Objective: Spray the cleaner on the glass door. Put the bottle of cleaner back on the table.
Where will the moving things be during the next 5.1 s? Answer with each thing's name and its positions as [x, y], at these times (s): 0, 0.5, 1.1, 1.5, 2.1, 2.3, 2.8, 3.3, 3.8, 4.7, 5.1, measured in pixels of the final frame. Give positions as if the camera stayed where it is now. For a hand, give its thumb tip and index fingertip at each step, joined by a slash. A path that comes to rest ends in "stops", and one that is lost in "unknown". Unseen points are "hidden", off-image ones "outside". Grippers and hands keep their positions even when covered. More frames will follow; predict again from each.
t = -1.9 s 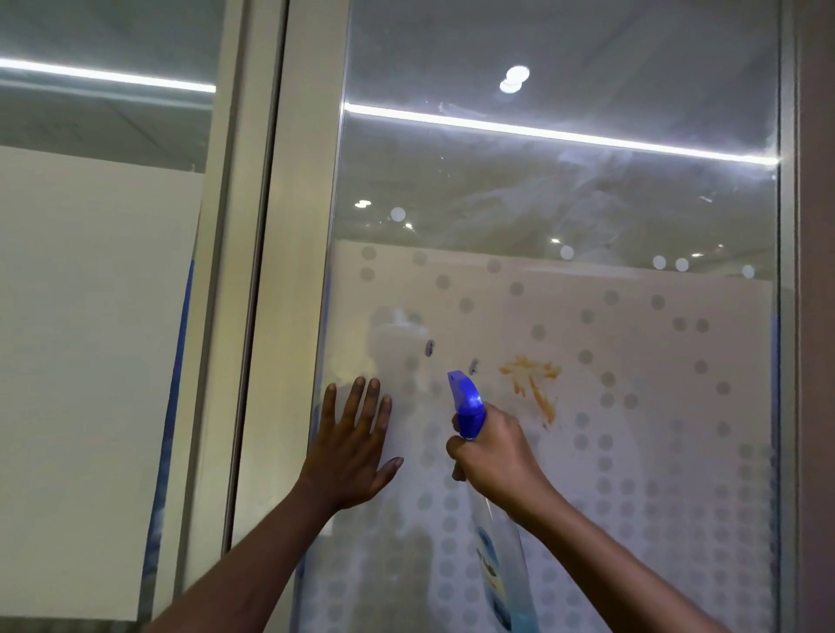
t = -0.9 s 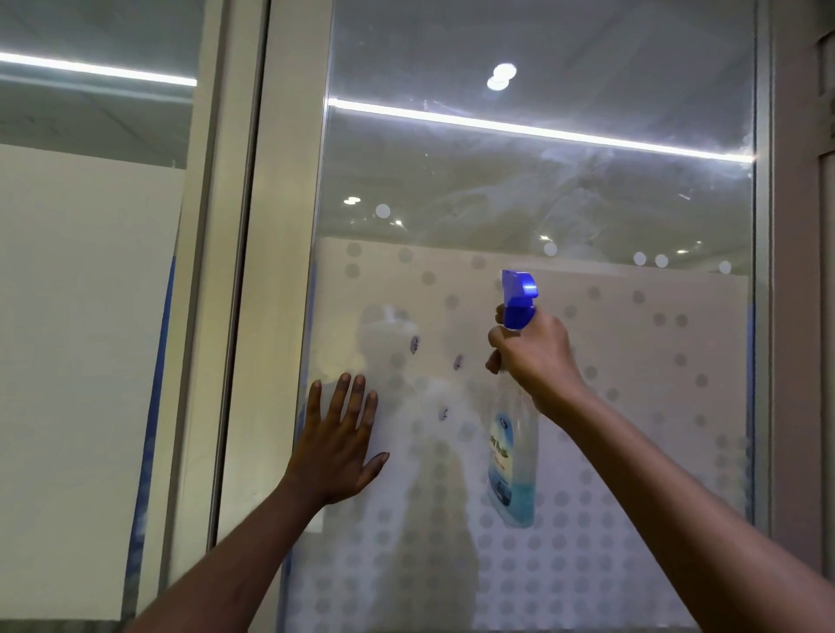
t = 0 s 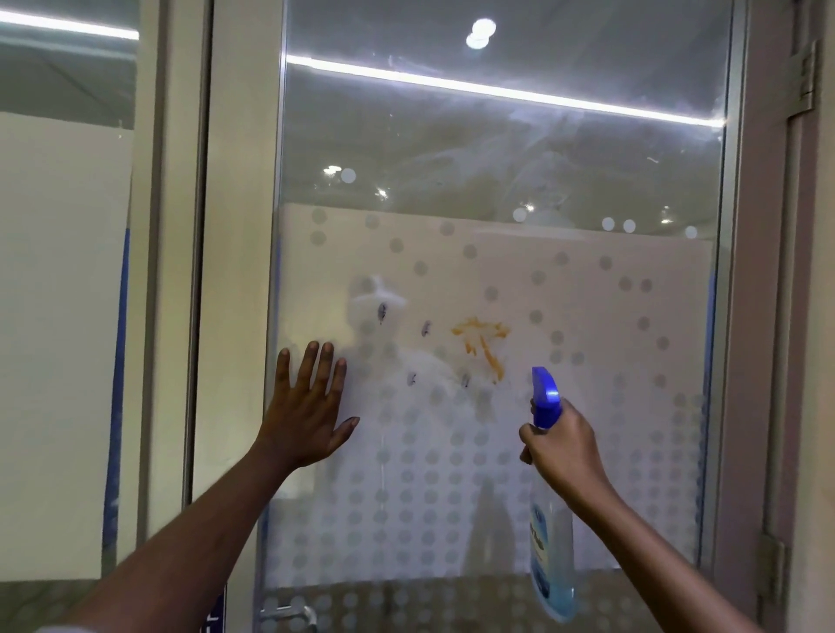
clear spray bottle with blue nozzle: [549, 504] [482, 551] [427, 561] outside hidden hidden hidden hidden hidden hidden hidden
left hand: [352, 411]/[334, 357] [351, 413]/[334, 358] [333, 441]/[306, 383] [127, 592]/[60, 526] unknown
right hand: [528, 432]/[533, 418] [446, 485]/[448, 473] [397, 496]/[400, 490] [180, 620]/[181, 606] unknown

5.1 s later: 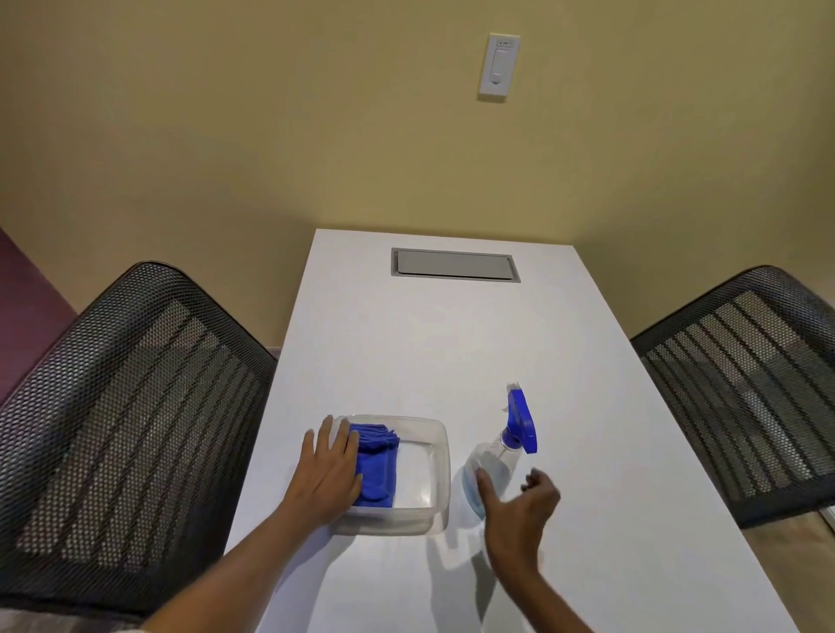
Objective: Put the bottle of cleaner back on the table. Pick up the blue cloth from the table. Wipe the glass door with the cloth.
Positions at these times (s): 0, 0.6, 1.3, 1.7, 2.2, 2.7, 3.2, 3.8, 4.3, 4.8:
blue cloth: [373, 465] [373, 465] [363, 463] [362, 465] [392, 477] outside hidden hidden hidden hidden
left hand: [349, 491]/[339, 451] [335, 495]/[321, 474] [351, 455]/[333, 443] [355, 494]/[339, 434] [380, 456]/[395, 442] outside unknown
right hand: [477, 479]/[529, 475] [379, 470]/[394, 464] [365, 467]/[368, 461] [373, 448]/[371, 442] [456, 427]/[470, 430] outside unknown

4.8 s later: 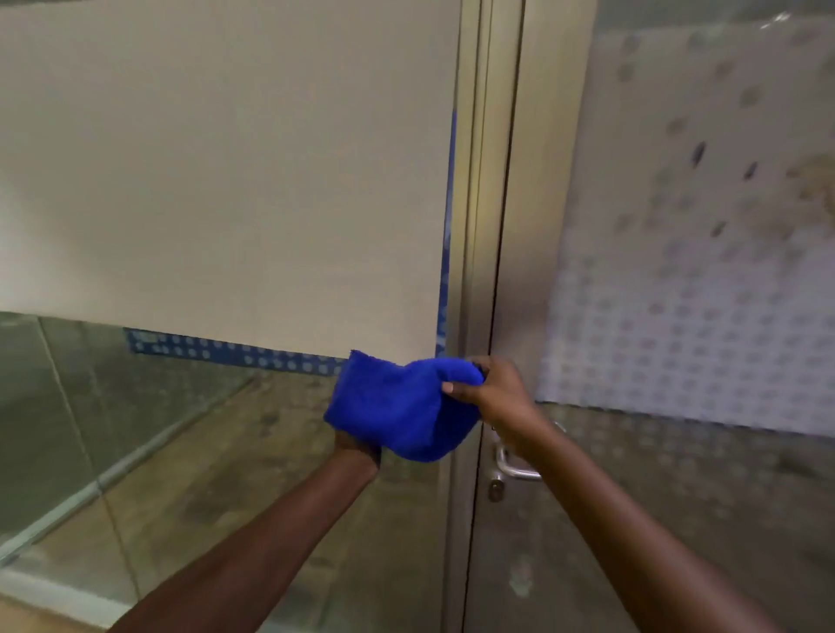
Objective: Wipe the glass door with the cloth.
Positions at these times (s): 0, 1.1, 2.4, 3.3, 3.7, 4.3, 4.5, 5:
blue cloth: [403, 407] [702, 383] [777, 295] [806, 207] [715, 191] [737, 302] [784, 303] [787, 171]
left hand: [371, 391]/[384, 391] [670, 322]/[662, 320] [786, 225]/[749, 222] [644, 224]/[628, 157] [658, 214]/[633, 156] [656, 229]/[632, 160] stops
right hand: [442, 387]/[445, 379] [778, 329]/[773, 327] [741, 257]/[785, 243] [749, 177]/[831, 122] [654, 175]/[701, 112] [677, 290]/[715, 238] [721, 283]/[773, 233] [736, 145]/[810, 89]

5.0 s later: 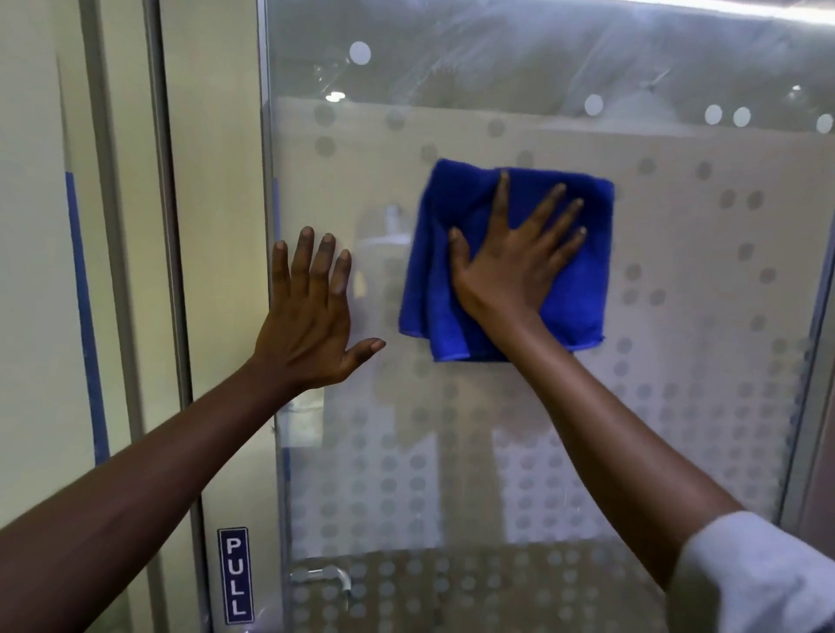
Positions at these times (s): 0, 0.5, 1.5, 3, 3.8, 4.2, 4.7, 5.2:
blue cloth: [509, 261] [436, 373] [584, 361] [399, 486] [559, 408] [517, 323] [464, 355] [478, 379]
left hand: [385, 329]/[344, 242] [389, 347]/[357, 263] [391, 409]/[366, 334] [337, 472]/[318, 384] [406, 452]/[376, 384] [413, 435]/[370, 387] [419, 357]/[361, 338] [415, 352]/[422, 369]
right hand: [456, 231]/[511, 177] [367, 365]/[390, 300] [526, 333]/[576, 279] [331, 499]/[348, 421] [498, 387]/[555, 324] [449, 298]/[519, 232] [404, 334]/[454, 265] [438, 335]/[459, 285]

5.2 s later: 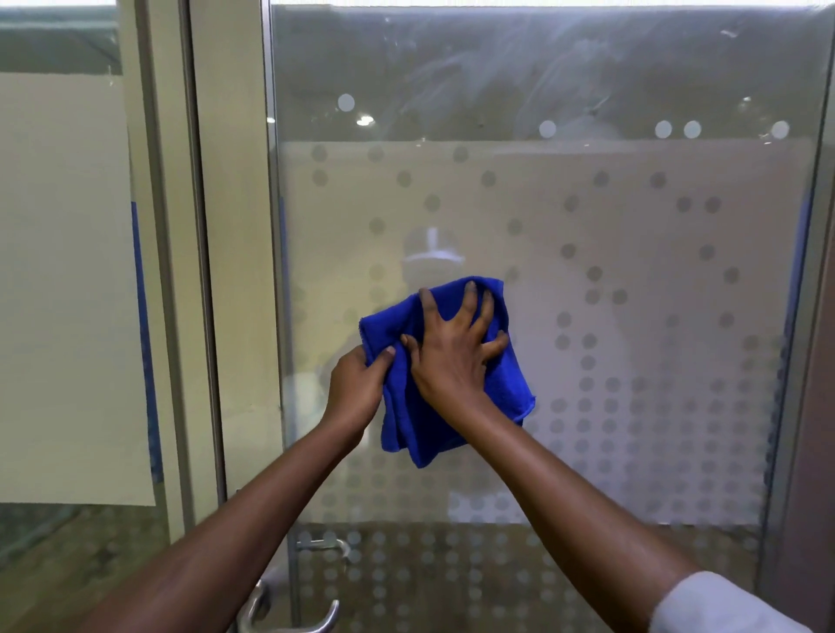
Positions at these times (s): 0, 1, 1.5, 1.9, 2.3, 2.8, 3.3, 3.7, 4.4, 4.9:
blue cloth: [444, 369] [345, 504] [284, 500] [249, 551] outside outside outside outside hidden hidden
left hand: [389, 346]/[396, 360] [326, 409]/[347, 418] [262, 411]/[280, 419] [198, 439]/[207, 474] [97, 603]/[80, 584] outside outside outside unknown
right hand: [410, 332]/[428, 290] [380, 412]/[381, 406] [353, 481]/[292, 519] [285, 509]/[281, 506] [202, 555]/[213, 559] outside/[194, 608] [177, 623]/[168, 591] outside unknown

